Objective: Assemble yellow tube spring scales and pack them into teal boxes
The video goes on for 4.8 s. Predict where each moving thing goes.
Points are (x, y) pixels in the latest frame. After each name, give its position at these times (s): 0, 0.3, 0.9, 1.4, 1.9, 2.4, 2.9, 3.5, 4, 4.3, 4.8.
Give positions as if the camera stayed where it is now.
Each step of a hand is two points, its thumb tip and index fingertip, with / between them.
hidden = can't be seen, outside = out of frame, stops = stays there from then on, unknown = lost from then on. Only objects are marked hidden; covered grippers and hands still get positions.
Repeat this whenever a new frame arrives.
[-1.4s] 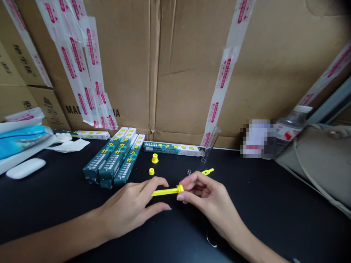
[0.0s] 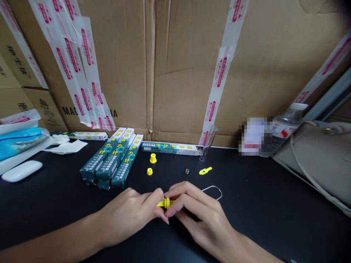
yellow plunger rod with spring: (161, 204) (157, 198) (159, 194) (157, 183) (155, 188) (158, 190) (159, 194) (156, 191) (156, 193) (164, 202) (164, 205)
yellow ring end cap: (167, 203) (163, 197) hidden hidden hidden hidden hidden hidden hidden hidden hidden
metal S-shaped hook: (210, 233) (210, 233) (210, 233) (210, 233) (206, 237) (170, 202) (171, 202) (170, 190) (167, 190) (169, 198) (161, 209)
flat yellow slotted stem: (206, 171) (206, 171) (204, 170) (195, 173) stops
left hand: (167, 207)/(160, 210) (169, 203)/(162, 194) (148, 193)/(155, 202) (145, 187)/(153, 194) (160, 188)/(160, 188) (158, 190)/(164, 194) (164, 203)/(166, 199) (163, 192)/(158, 197) (164, 196)/(163, 192) (165, 201)/(162, 204) (154, 197)/(165, 210)
right hand: (174, 207)/(166, 218) (172, 209)/(166, 186) (205, 169)/(199, 171) (205, 171)/(197, 165) (207, 238)/(211, 231) (171, 200)/(170, 204) (172, 194)/(172, 204) (174, 200)/(172, 199) (181, 205)/(170, 199) (177, 194)/(172, 199) (178, 208)/(171, 208)

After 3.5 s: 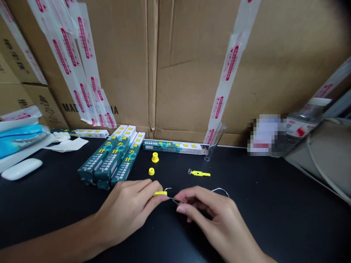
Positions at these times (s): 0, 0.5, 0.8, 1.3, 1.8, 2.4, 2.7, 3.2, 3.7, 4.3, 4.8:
yellow plunger rod with spring: (157, 194) (157, 197) (166, 207) (166, 211) (169, 225) (169, 232) (168, 234) (168, 236) (167, 225) (167, 233) (166, 238)
metal S-shaped hook: (173, 199) (171, 197) (174, 204) (167, 218) (163, 231) (162, 240) (161, 242) (160, 244) (162, 236) (159, 238) (157, 243)
left hand: (165, 195)/(159, 200) (166, 201)/(165, 195) (167, 206)/(164, 208) (155, 202)/(167, 216) (153, 216)/(153, 236) (153, 221)/(153, 241) (153, 220)/(151, 242) (156, 220)/(152, 244) (156, 219)/(155, 235) outside/(156, 244) (179, 256)/(148, 248)
right hand: (177, 205)/(175, 203) (184, 210)/(172, 203) (180, 197)/(175, 203) (181, 214)/(173, 213) (180, 224)/(186, 240) (182, 234)/(184, 243) (181, 233)/(185, 245) (183, 236)/(185, 248) (182, 235)/(170, 222) (182, 238)/(186, 260) (178, 247)/outside

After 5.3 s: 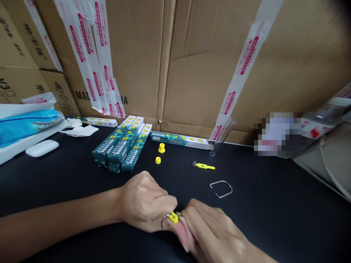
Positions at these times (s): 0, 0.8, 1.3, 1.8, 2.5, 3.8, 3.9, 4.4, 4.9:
yellow plunger rod with spring: (173, 217) (174, 210) (174, 204) (172, 192) (171, 194) (173, 190) (173, 192) (170, 202) (174, 196)
metal S-shaped hook: (165, 218) (171, 217) (173, 210) (178, 190) (175, 191) (180, 191) (180, 193) (181, 203) (180, 196)
left hand: (184, 228)/(159, 218) (189, 225)/(161, 208) (184, 206)/(162, 203) (155, 177)/(157, 191) (157, 178)/(157, 191) (173, 185)/(162, 191) (174, 187)/(161, 193) (175, 192)/(158, 198) (178, 194)/(164, 194)
right hand: (180, 223)/(190, 244) (184, 209)/(187, 232) (187, 196)/(193, 216) (190, 182)/(191, 199) (188, 186)/(175, 189) (200, 199)/(183, 195) (196, 200)/(182, 199) (193, 213)/(187, 211) (174, 206)/(173, 196)

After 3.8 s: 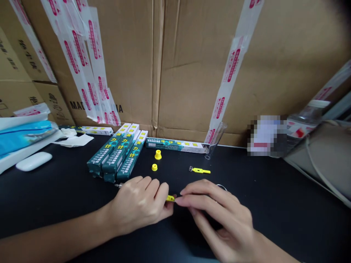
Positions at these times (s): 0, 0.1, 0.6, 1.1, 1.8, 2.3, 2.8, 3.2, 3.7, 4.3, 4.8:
yellow plunger rod with spring: (169, 198) (169, 200) (166, 210) (170, 204) (170, 183) (164, 191) (160, 186) (161, 185) (159, 177) (155, 187) (159, 191)
yellow ring end cap: hidden hidden hidden hidden (157, 185) (160, 170) (163, 173) (159, 203) (140, 205) hidden hidden
metal S-shaped hook: (176, 199) (176, 201) (178, 211) (176, 204) (211, 193) (171, 219) (149, 223) (150, 222) (135, 223) (136, 225) hidden
flat yellow slotted stem: (201, 171) (201, 171) (201, 171) (201, 171) (201, 171) (201, 171) (201, 171) (201, 171) (201, 170) (210, 176) (192, 187)
left hand: (169, 193)/(158, 200) (170, 195)/(158, 202) (171, 200)/(155, 207) (174, 202)/(161, 202) (166, 187)/(168, 181) (168, 169)/(169, 170) (170, 164)/(176, 170) (167, 167)/(175, 174) (175, 173)/(171, 175) (172, 181)/(172, 182) (171, 190)/(176, 187)
right hand: (195, 206)/(178, 203) (192, 208)/(177, 207) (188, 221)/(182, 220) (170, 215)/(169, 205) (193, 179)/(187, 187) (171, 224)/(170, 233) (173, 228)/(169, 235) (200, 177)/(195, 183) (202, 171)/(194, 163) (207, 170)/(200, 170) (188, 183)/(185, 184)

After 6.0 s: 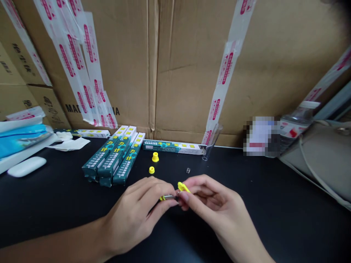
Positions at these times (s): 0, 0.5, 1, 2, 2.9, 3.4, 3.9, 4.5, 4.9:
yellow plunger rod with spring: (163, 197) (152, 199) (152, 196) (154, 195) (154, 196) (155, 195) (153, 197) (153, 200) (153, 200)
metal S-shaped hook: hidden hidden hidden (110, 205) (116, 189) (116, 192) (116, 192) (113, 197) (112, 197)
flat yellow slotted stem: (184, 188) (180, 190) (181, 194) (178, 189) (177, 194) (177, 193) (176, 192) (174, 193) (173, 194)
left hand: (174, 200)/(177, 198) (168, 192)/(173, 188) (168, 192)/(171, 187) (166, 191)/(169, 189) (167, 194)/(171, 191) (167, 193)/(171, 190) (166, 193)/(169, 190) (165, 193)/(168, 193) (165, 194)/(166, 193)
right hand: (181, 192)/(183, 191) (181, 192)/(175, 185) (181, 194)/(175, 182) (180, 193)/(175, 182) (176, 192)/(168, 194) (176, 193)/(167, 190) (178, 197)/(173, 197) (176, 198)/(174, 206) (175, 200)/(174, 210)

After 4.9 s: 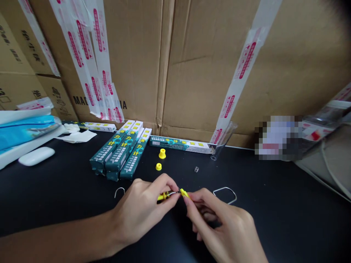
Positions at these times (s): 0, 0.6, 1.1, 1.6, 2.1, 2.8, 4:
flat yellow slotted stem: (184, 194) (182, 194) (183, 192) (182, 193) (180, 194) (176, 194) (185, 197)
left hand: (173, 192)/(175, 192) (173, 194)/(175, 192) (172, 192)/(174, 194) (172, 192)/(174, 194) (171, 194)/(172, 195) (166, 196)/(168, 192) (175, 185)/(165, 185)
right hand: (185, 199)/(184, 210) (185, 196)/(182, 210) (184, 197)/(184, 208) (182, 198)/(182, 209) (179, 198)/(180, 214) (173, 195)/(181, 212) (176, 195)/(175, 195)

